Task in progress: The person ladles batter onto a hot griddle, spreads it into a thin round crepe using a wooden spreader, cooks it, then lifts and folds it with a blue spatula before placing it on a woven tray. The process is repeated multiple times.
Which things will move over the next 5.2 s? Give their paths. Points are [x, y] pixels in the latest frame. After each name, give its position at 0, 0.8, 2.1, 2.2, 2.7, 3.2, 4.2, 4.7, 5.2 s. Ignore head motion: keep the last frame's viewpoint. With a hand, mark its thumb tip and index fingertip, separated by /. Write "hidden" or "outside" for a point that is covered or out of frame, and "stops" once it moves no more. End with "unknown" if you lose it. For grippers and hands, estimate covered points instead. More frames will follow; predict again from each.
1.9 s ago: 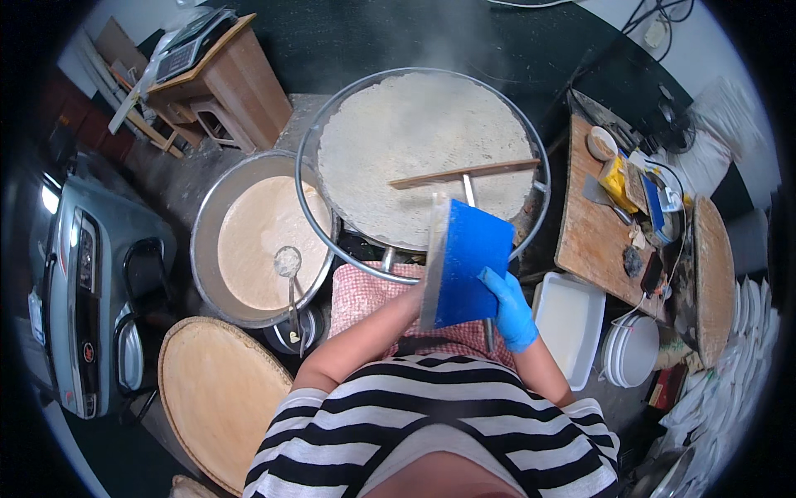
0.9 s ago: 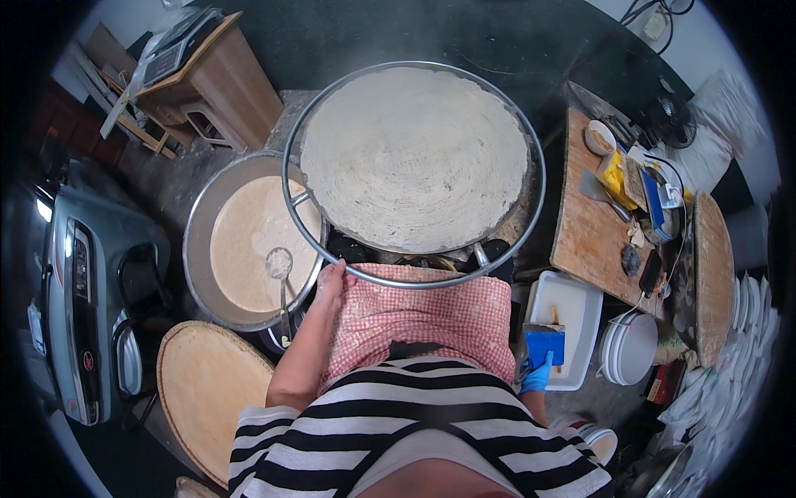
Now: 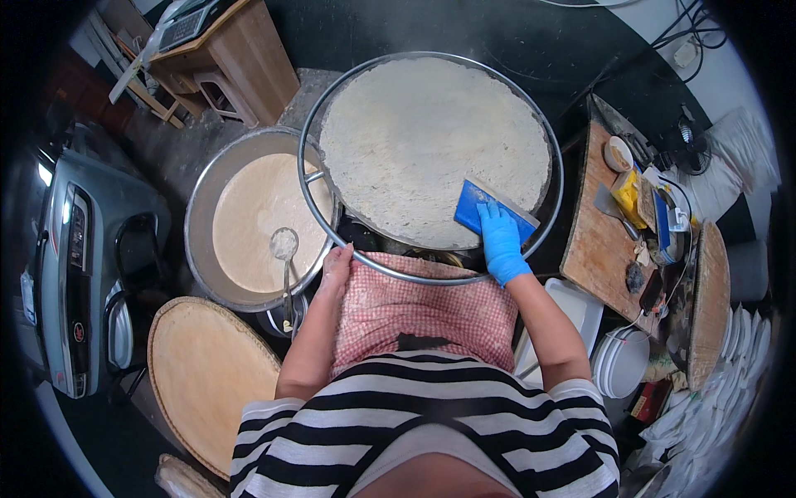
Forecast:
blue scraper spatula: [495, 212] [434, 215] [461, 282] [460, 277] [466, 274] [441, 277] [488, 286] stops
left hand: [350, 243]/[355, 251] [382, 266]/[383, 278] outside outside outside/[544, 494] [485, 483]/[491, 469] [364, 273]/[370, 274] [365, 271]/[368, 275] [358, 268]/[368, 273]
right hand: [494, 225]/[485, 204] [434, 238]/[430, 214] [468, 313]/[466, 283] [466, 309]/[465, 280] [466, 309]/[468, 280] [455, 308]/[447, 279] [498, 292]/[495, 279] stops

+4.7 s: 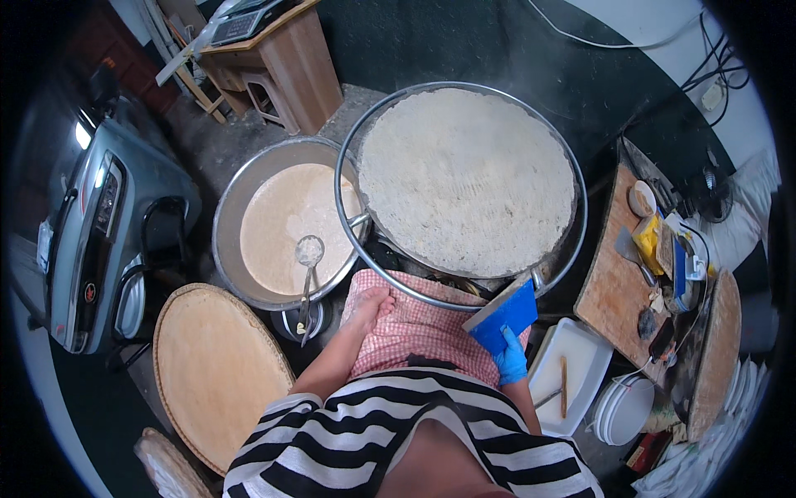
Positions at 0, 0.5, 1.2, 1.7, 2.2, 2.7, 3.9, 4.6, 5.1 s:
blue scraper spatula: [502, 314] [506, 315] [504, 315] [504, 314] [502, 314] [503, 314] [506, 318] [499, 318] [460, 286]
left hand: [385, 288]/[387, 292] [379, 285]/[387, 290] [380, 286]/[383, 291] [375, 284]/[383, 284] [357, 239]/[363, 242] [418, 283]/[428, 292] [369, 263]/[382, 269] [367, 263]/[380, 268] [367, 245]/[374, 251]
right hand: [503, 328]/[512, 311] [507, 326]/[507, 312] [505, 327]/[507, 312] [503, 328]/[502, 313] [502, 326]/[503, 311] [504, 328]/[502, 312] [499, 336]/[501, 317] [495, 336]/[497, 317] [476, 309]/[472, 292]

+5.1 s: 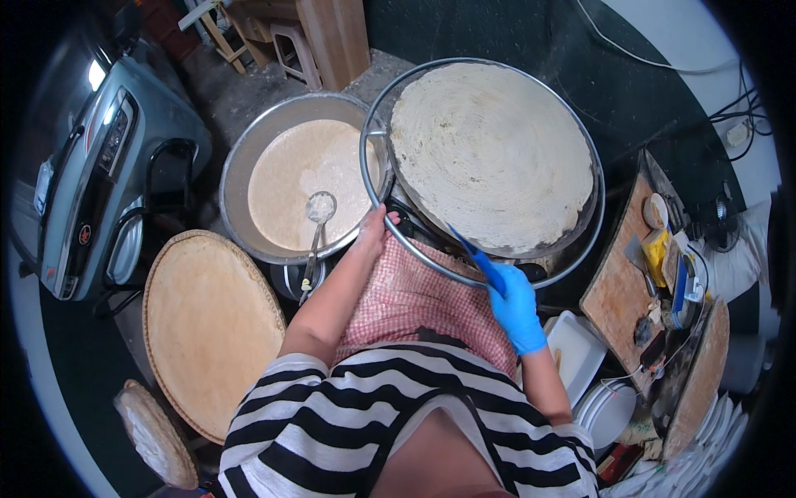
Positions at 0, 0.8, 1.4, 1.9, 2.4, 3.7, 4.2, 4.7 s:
blue scraper spatula: [480, 260] [418, 218] [407, 199] [403, 187] [398, 176] [415, 143] [434, 122] [449, 112]
large thin round crepe: [491, 154] [491, 154] [491, 157] [495, 152] [492, 150] [504, 139] [513, 137] [527, 140]
left hand: [383, 208]/[390, 215] [378, 196]/[387, 203] [390, 205]/[397, 214] [396, 213]/[401, 220] [396, 211]/[402, 222] [437, 258]/[438, 267] [432, 256]/[434, 264] [414, 260]/[418, 261]
right hand: [492, 285]/[491, 268] [428, 233]/[424, 220] [421, 220]/[417, 202] [417, 204]/[412, 193] [414, 189]/[410, 182] [430, 145]/[433, 143] [450, 118]/[453, 118] [464, 111]/[466, 113]

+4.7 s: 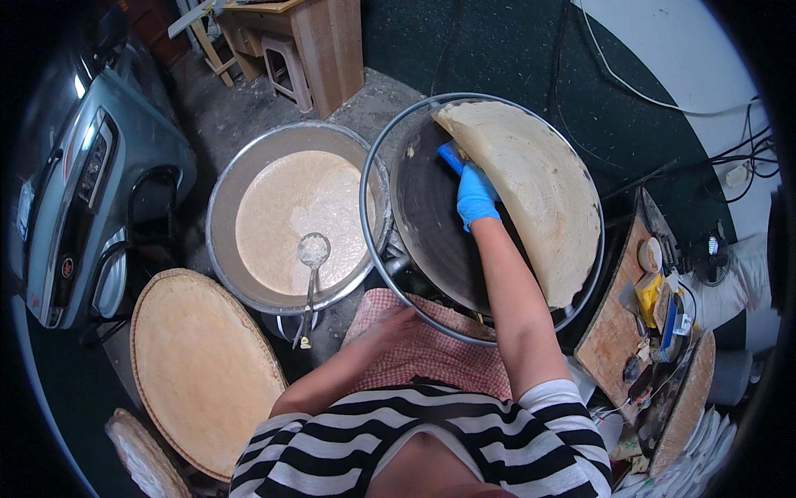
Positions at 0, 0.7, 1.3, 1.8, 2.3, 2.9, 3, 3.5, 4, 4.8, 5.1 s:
blue scraper spatula: [455, 158] [434, 211] [458, 255] [478, 296] [462, 312] [490, 326] [506, 339] [535, 355] [555, 325] [487, 300] [476, 304]
large thin round crepe: [535, 193] [507, 186] [527, 182] [510, 206] [510, 206] [500, 220] [503, 222] [492, 277] [378, 242] [171, 411] [198, 406]
left hand: [414, 313]/[417, 312] [407, 313]/[412, 312] [407, 314]/[413, 311] [407, 312]/[413, 309] [410, 313]/[412, 309] [445, 267]/[452, 258] [470, 290]/[469, 288] [552, 296]/[554, 281] [278, 196]/[273, 166] [208, 443]/[202, 447] [239, 453]/[237, 458]
right hand: [472, 160]/[473, 159] [451, 204]/[458, 191] [514, 209]/[518, 196] [476, 306]/[474, 288] [457, 325]/[457, 302] [487, 331]/[484, 310] [508, 353]/[508, 334] [522, 374]/[529, 358] [554, 328]/[567, 311] [508, 300]/[518, 271] [500, 306]/[507, 277]

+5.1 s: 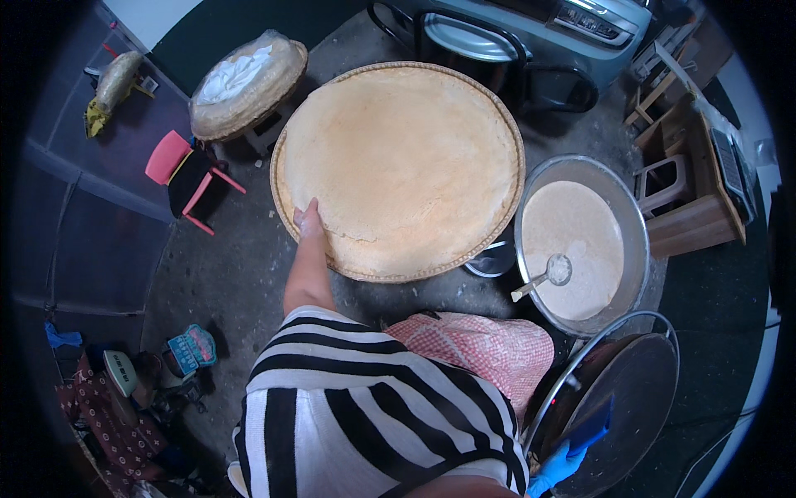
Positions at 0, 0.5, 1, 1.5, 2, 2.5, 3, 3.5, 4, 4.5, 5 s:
blue scraper spatula: [588, 427] [584, 418] [575, 464] outside stops
metal ladle: [545, 278] [545, 278] [545, 278] [545, 278] [545, 278] [550, 279] [577, 264] [572, 294] [579, 285] [587, 275] [658, 319]
large thin round crepe: [392, 158] [394, 169] [435, 168] stops
left hand: [316, 199]/[306, 196] [299, 228]/[296, 231] [330, 254]/[328, 238] [394, 199]/[385, 188] [487, 250]/[483, 244] [535, 281]/[526, 288] [554, 273]/[547, 269] [550, 293]/[547, 298] [556, 280]/[554, 290] [569, 264]/[566, 277] [640, 315]/[633, 322]
right hand: [567, 442]/[584, 439] [562, 437]/[580, 433] [554, 474]/[564, 477] outside [407, 482]/[398, 482] [406, 467]/[400, 463] [428, 462]/[421, 459] [427, 465]/[418, 462] [422, 464]/[413, 461] [437, 497]/[428, 493] [526, 489]/[519, 489]

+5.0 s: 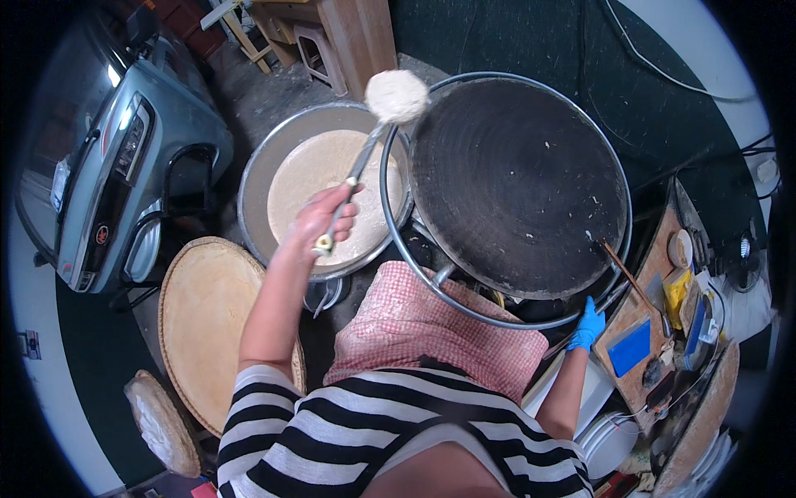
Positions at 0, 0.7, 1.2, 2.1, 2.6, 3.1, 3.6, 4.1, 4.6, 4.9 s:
wooden T-shaped spreader with metal handle: [626, 286] [599, 190] [467, 131] [484, 210] [494, 213] [489, 204] [480, 188] [467, 184] [452, 185] [483, 202]
metal ladle: [369, 146] [434, 132] [349, 194] [341, 247] stops
left hand: [346, 186]/[360, 190] [410, 211]/[404, 189] [340, 249]/[355, 242] [437, 276]/[435, 284] [408, 237]/[410, 247] [425, 271]/[427, 278] [410, 243]/[409, 256] [432, 276]/[430, 279] [400, 225]/[404, 234] [421, 276]/[426, 283]
right hand: [590, 298]/[590, 302] [580, 222]/[580, 222] [478, 158]/[479, 136] [517, 260]/[512, 227] [522, 260]/[518, 227] [516, 243]/[512, 212] [505, 231]/[505, 203] [494, 225]/[492, 198] [481, 227]/[478, 199] [515, 248]/[511, 216]

